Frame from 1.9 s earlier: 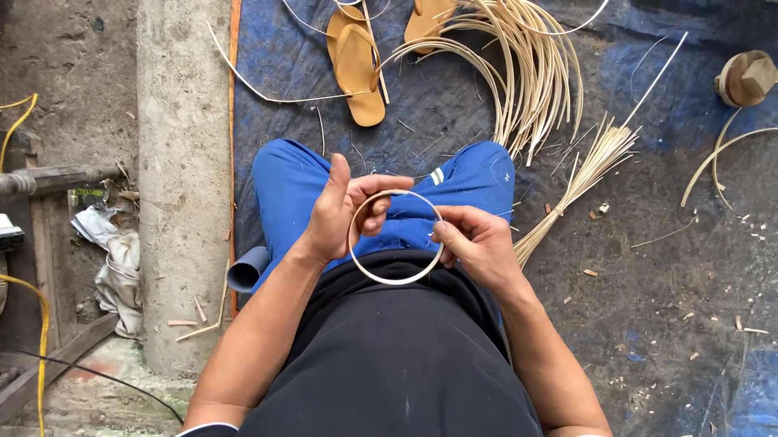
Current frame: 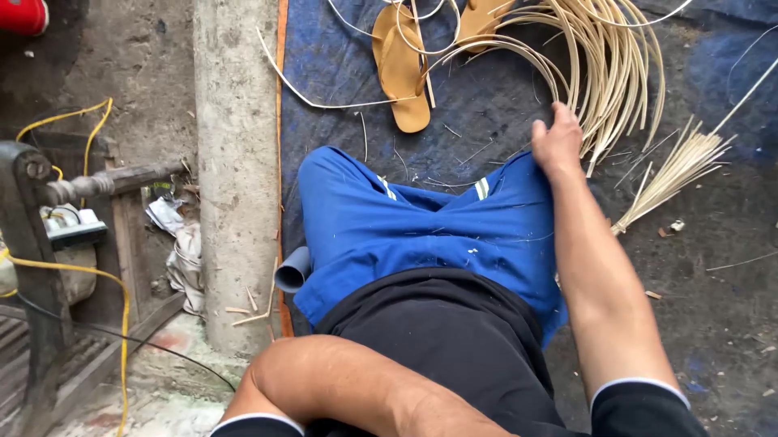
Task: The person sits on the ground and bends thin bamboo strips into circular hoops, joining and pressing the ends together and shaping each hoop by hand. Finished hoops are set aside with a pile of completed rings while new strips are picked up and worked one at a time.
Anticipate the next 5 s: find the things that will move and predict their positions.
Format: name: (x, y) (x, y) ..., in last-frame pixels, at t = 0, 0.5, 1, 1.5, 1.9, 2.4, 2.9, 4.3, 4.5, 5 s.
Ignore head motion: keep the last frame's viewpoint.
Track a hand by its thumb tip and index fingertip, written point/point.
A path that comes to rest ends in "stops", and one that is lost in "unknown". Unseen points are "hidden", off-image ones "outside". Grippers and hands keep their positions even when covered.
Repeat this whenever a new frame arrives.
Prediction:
flat bamboo hoop strip: (508, 42) (509, 64) (604, 53) (648, 221) (599, 269) (518, 353) (506, 356) (502, 348) (498, 339) (510, 339)
right hand: (539, 120)/(554, 103) (552, 124)/(565, 117) (612, 156)/(627, 150) (540, 270)/(539, 259) (551, 263)/(540, 251) (540, 329)/(534, 321) (508, 342)/(499, 333) (495, 356)/(507, 355) (507, 341)/(516, 338) (556, 297)/(556, 299)

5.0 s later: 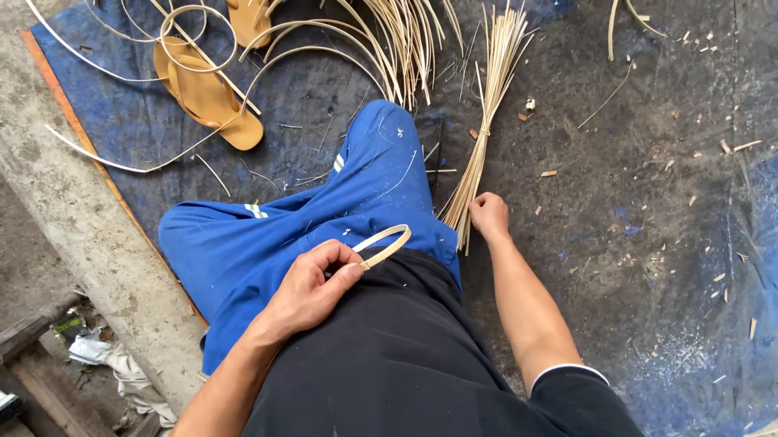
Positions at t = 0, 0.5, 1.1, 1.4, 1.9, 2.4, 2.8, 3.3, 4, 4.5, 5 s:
flat bamboo hoop strip: (379, 246) (377, 244) (382, 238) (381, 244) (378, 243) (369, 225) (378, 229) (381, 232) (370, 242) (372, 224) (376, 238)
thin bamboo binding strip: hidden (478, 174) (472, 213) (392, 206) (320, 147) (295, 150) (312, 135) (341, 177) (417, 300) (293, 150) (357, 222)
left hand: (359, 268)/(358, 269) (357, 267)/(358, 268) (363, 259)/(364, 260) (363, 261)/(365, 262) (361, 264)/(363, 264) (350, 250)/(350, 255) (357, 249)/(356, 253) (359, 251)/(361, 248) (363, 257)/(361, 257) (354, 237)/(359, 239) (368, 254)/(366, 247)
right hand: (472, 201)/(475, 203) (487, 182)/(480, 191) (473, 274)/(474, 279) (390, 207)/(395, 212) (331, 182)/(334, 183) (378, 217)/(379, 222) (352, 251)/(335, 214) (383, 284)/(382, 286) (352, 235)/(357, 229) (364, 194)/(380, 194) (356, 218)/(358, 211)

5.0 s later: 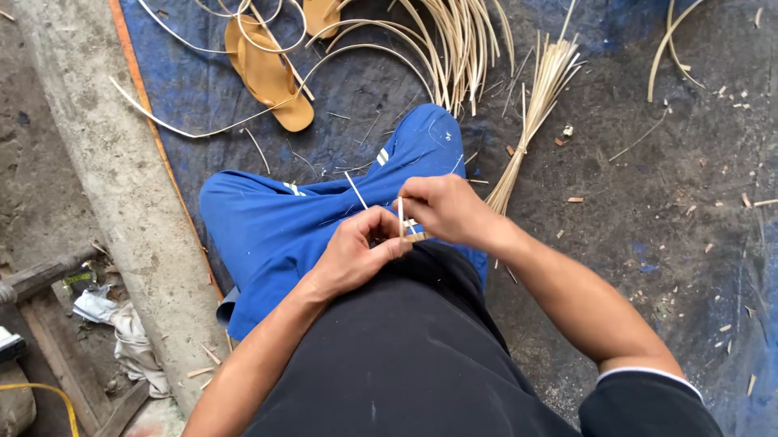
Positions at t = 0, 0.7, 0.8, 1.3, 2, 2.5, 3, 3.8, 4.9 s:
flat bamboo hoop strip: (416, 231) (423, 213) (421, 212) (411, 224) (410, 195) (362, 166) (377, 217) (353, 264) (371, 274)
thin bamboo binding strip: (400, 212) (465, 166) (456, 173) (399, 228) (369, 215) (411, 191) (361, 169) (515, 143) (500, 277)
left hand: (404, 245)/(403, 238) (396, 224)/(402, 222) (397, 224)/(402, 223) (406, 230)/(409, 230) (389, 214)/(393, 215) (355, 203)/(355, 196) (353, 218)/(364, 221) (347, 216)/(350, 216) (356, 219)/(363, 245)
right hand: (401, 208)/(403, 202) (538, 138)/(482, 147) (545, 145)/(498, 144) (412, 235)/(404, 228) (426, 198)/(431, 191) (412, 233)/(407, 242) (373, 229)/(353, 217) (471, 148)/(433, 160) (374, 234)/(370, 215)

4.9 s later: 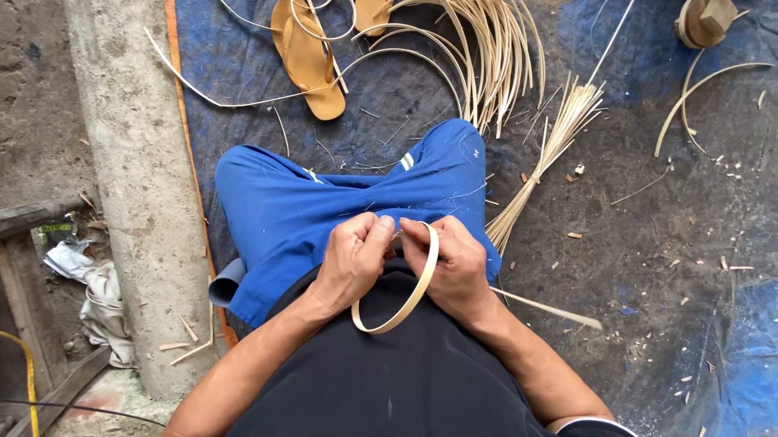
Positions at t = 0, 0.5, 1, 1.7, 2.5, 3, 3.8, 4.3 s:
flat bamboo hoop strip: (395, 277) (397, 283) (390, 287) (378, 282) (286, 196) (334, 217) (380, 253) (389, 254)
thin bamboo binding strip: (523, 300) (517, 315) (538, 336) (465, 255) (367, 189) (524, 304) (538, 281) (495, 333)
dark broad-bladed knife: hidden hidden hidden hidden (390, 256) (358, 226) (499, 203) hidden
left hand: (388, 221)/(388, 247) (391, 223)/(387, 250) (382, 229)/(388, 251) (399, 232)/(395, 237) (334, 187)/(339, 173) (368, 222)/(378, 203) (341, 206)/(367, 207) (328, 202)/(394, 215)
right hand: (405, 238)/(408, 219) (410, 246)/(408, 226) (409, 261)/(403, 230) (493, 200)/(494, 198) (418, 280)/(411, 241) (384, 262)/(384, 215) (502, 203)/(507, 198) (401, 220)/(405, 197)

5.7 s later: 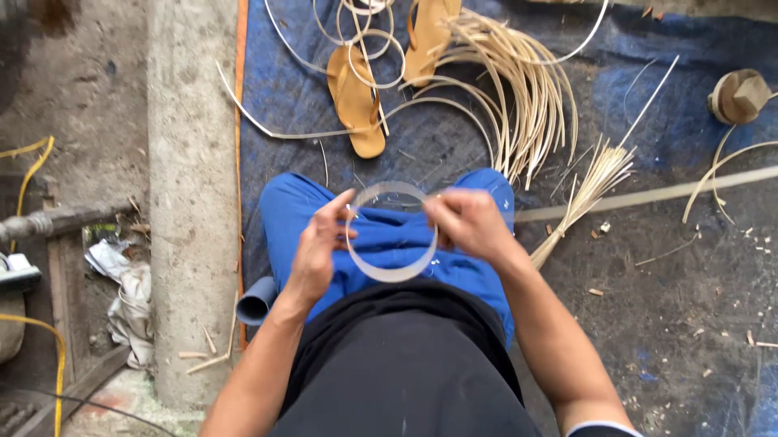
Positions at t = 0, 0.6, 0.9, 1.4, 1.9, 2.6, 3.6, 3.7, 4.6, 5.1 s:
flat bamboo hoop strip: (391, 232) (383, 26) (383, 26) (383, 26) (383, 26) hidden hidden hidden hidden hidden
flat bamboo hoop strip: (445, 101) (438, 102) (433, 118) (579, 121) (494, 272) (465, 274) (460, 283) (460, 283) (472, 283) (463, 286)
thin bamboo binding strip: (632, 199) (432, 150) (426, 155) (409, 169) (590, 266) (587, 372) (558, 385) (557, 386) (582, 284) (453, 148)
left hand: (320, 216)/(355, 202) (317, 244)/(317, 238) (321, 241)/(318, 236) (411, 229)/(413, 206) (425, 237)/(425, 221) (449, 280)/(466, 265) (454, 291)/(458, 278) (454, 292)/(457, 279) (448, 289)/(447, 291) (448, 289)/(445, 290)
right hand: (426, 201)/(426, 213) (474, 143)/(486, 140) (478, 147)/(483, 146) (500, 179)/(498, 182) (553, 213)/(545, 211) (482, 281)/(479, 276) (471, 285)/(465, 284) (471, 285)/(465, 285) (519, 238)/(507, 220) (464, 268)/(460, 269)

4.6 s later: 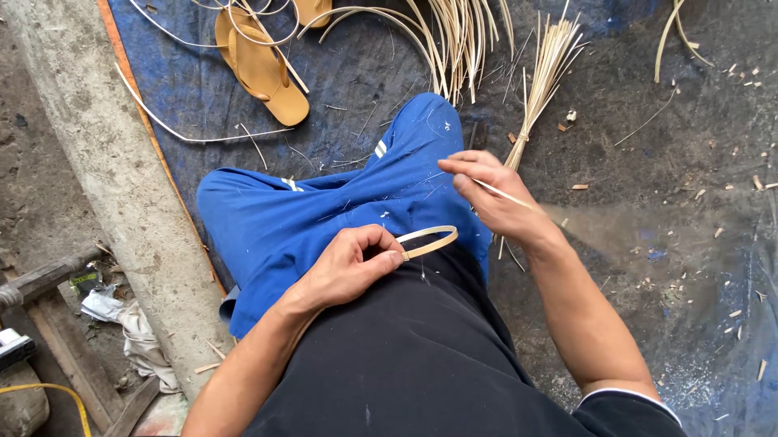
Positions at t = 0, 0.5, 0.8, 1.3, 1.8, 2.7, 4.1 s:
flat bamboo hoop strip: (424, 242) (413, 248) (411, 250) (416, 240) (421, 222) (392, 236) (410, 234)
thin bamboo binding strip: (535, 209) (348, 110) (384, 134) (388, 139) (369, 163) (420, 273) (420, 203)
left hand: (398, 257)/(400, 258) (399, 256)/(399, 257) (400, 256)/(400, 257) (397, 250)/(396, 253) (393, 239)/(389, 244) (397, 238)/(401, 241) (398, 242)/(398, 231)
right hand: (457, 180)/(442, 165) (403, 232)/(402, 234) (400, 235)/(406, 235) (401, 236)/(406, 226) (401, 235)/(395, 203) (394, 242)/(388, 230) (390, 208)/(393, 206)

